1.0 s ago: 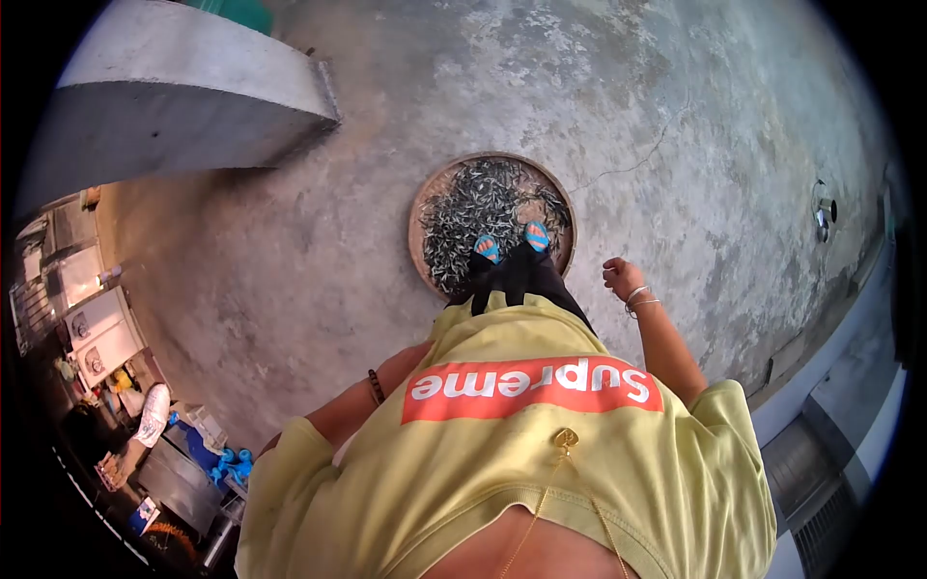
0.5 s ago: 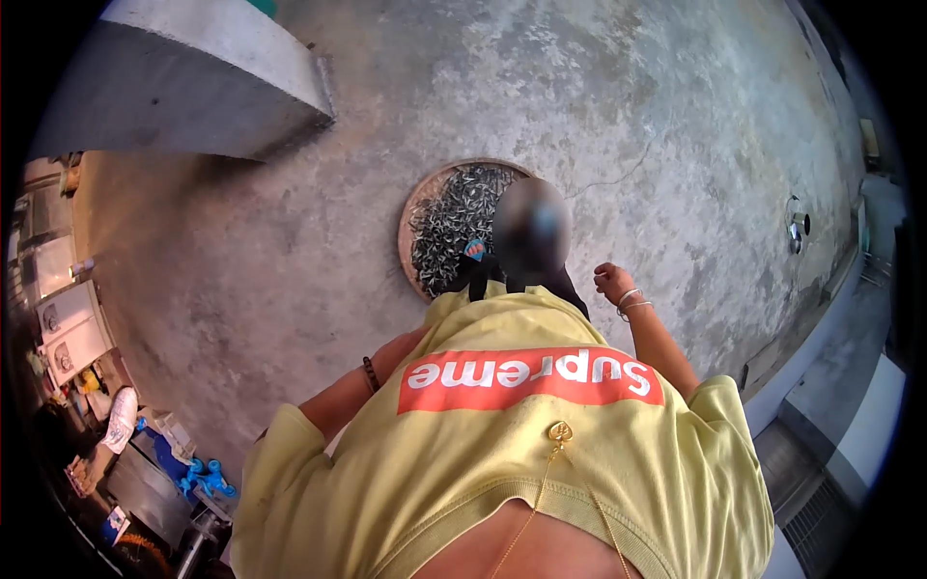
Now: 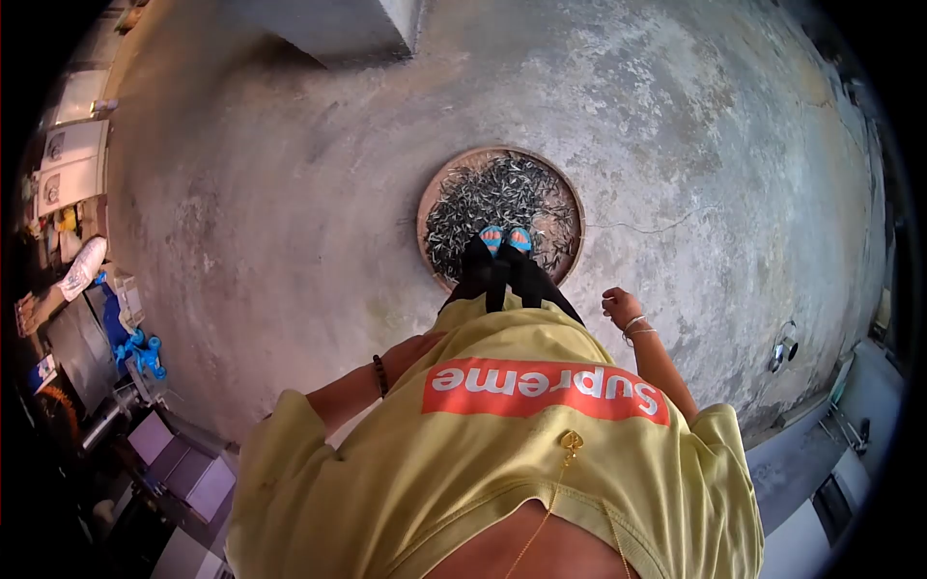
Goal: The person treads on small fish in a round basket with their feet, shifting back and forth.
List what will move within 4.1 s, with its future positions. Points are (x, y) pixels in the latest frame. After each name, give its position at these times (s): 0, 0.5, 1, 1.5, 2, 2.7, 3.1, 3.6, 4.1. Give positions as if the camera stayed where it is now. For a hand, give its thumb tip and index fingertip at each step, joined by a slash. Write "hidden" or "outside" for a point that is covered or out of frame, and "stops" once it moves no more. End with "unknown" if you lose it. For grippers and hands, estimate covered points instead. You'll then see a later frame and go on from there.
left hand: (439, 362)/(450, 343) (463, 410)/(465, 379) (443, 411)/(440, 379) (362, 372)/(366, 341) (347, 364)/(347, 334) (365, 356)/(370, 328) unknown
right hand: (605, 302)/(605, 297) (606, 263)/(605, 258) (595, 252)/(594, 247) (524, 233)/(527, 228) (512, 232)/(516, 229) (539, 264)/(542, 265) (573, 221)/(572, 218) (593, 227)/(592, 224) (595, 221)/(596, 220)

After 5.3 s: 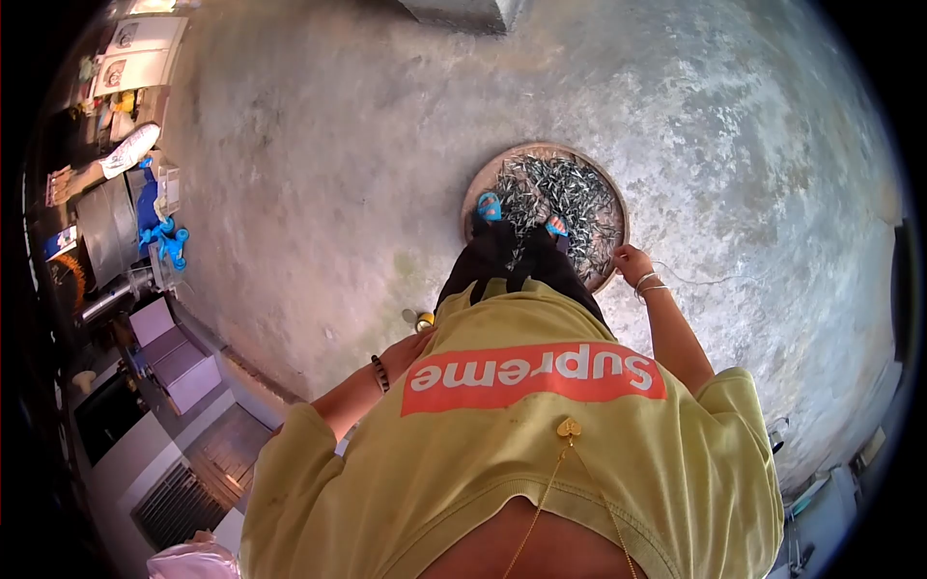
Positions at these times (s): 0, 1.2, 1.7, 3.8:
left hand: (433, 363)/(445, 336) (453, 346)/(466, 314) (432, 347)/(450, 319) (414, 304)/(430, 286)
right hand: (615, 259)/(618, 255) (633, 262)/(633, 258) (622, 286)/(622, 283) (608, 274)/(609, 272)

